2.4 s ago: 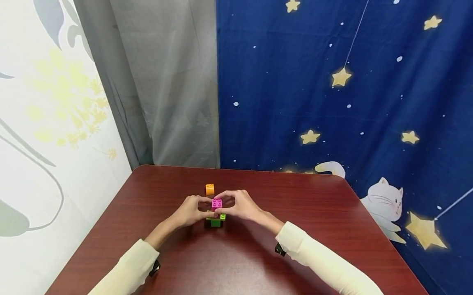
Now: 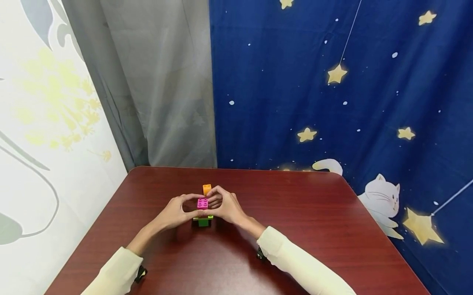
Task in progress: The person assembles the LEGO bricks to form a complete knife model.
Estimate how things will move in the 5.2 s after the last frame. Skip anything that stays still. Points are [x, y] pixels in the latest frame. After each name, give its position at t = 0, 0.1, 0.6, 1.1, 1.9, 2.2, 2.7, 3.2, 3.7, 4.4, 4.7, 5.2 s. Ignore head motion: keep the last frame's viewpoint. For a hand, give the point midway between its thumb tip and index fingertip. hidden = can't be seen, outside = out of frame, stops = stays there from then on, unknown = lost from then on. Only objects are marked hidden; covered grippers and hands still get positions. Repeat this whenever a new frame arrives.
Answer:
orange curved LEGO brick: [207, 189] [207, 189] [207, 189] [207, 189] [207, 189] [207, 189] [207, 189] [207, 190] [211, 192] [224, 198] [229, 202] [231, 206]
right hand: [200, 206] [200, 206] [200, 208] [209, 202] [211, 192] [208, 190] [205, 189] [204, 191] [209, 191] [222, 197] [226, 200] [226, 206]

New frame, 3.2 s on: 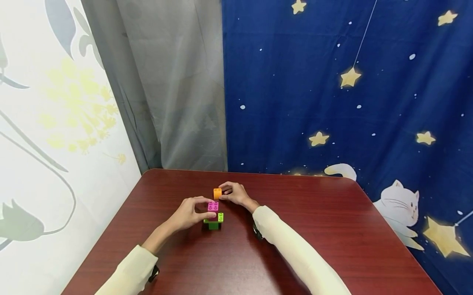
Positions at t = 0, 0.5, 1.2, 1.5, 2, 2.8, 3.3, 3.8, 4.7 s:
orange curved LEGO brick: [217, 193] [222, 195] [235, 201] [239, 205] [242, 209] [244, 209] [245, 200] [242, 195] [229, 195]
right hand: [215, 193] [219, 194] [233, 200] [237, 203] [236, 210] [237, 209] [238, 200] [234, 195] [221, 195]

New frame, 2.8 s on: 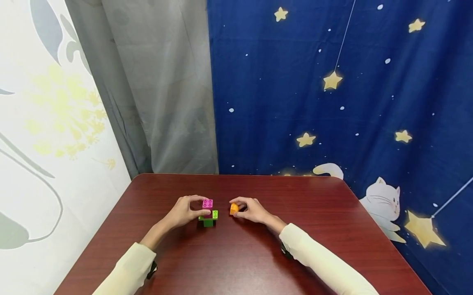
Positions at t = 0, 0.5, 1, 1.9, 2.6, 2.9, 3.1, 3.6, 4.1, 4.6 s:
orange curved LEGO brick: [234, 209] [234, 200] [231, 195] [218, 195] [211, 196] [210, 197] stops
right hand: [228, 209] [228, 201] [224, 195] [211, 196] [204, 197] [202, 199] stops

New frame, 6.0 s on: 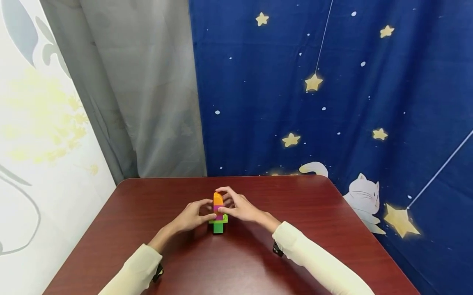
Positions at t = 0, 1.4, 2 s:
pink square LEGO brick: [218, 208] [235, 198] [233, 200]
orange curved LEGO brick: [218, 199] [235, 192] [233, 195]
green, lime and brown LEGO knife handle: [218, 222] [234, 214] [234, 214]
left hand: [212, 210] [229, 204] [227, 206]
right hand: [213, 201] [233, 199] [231, 201]

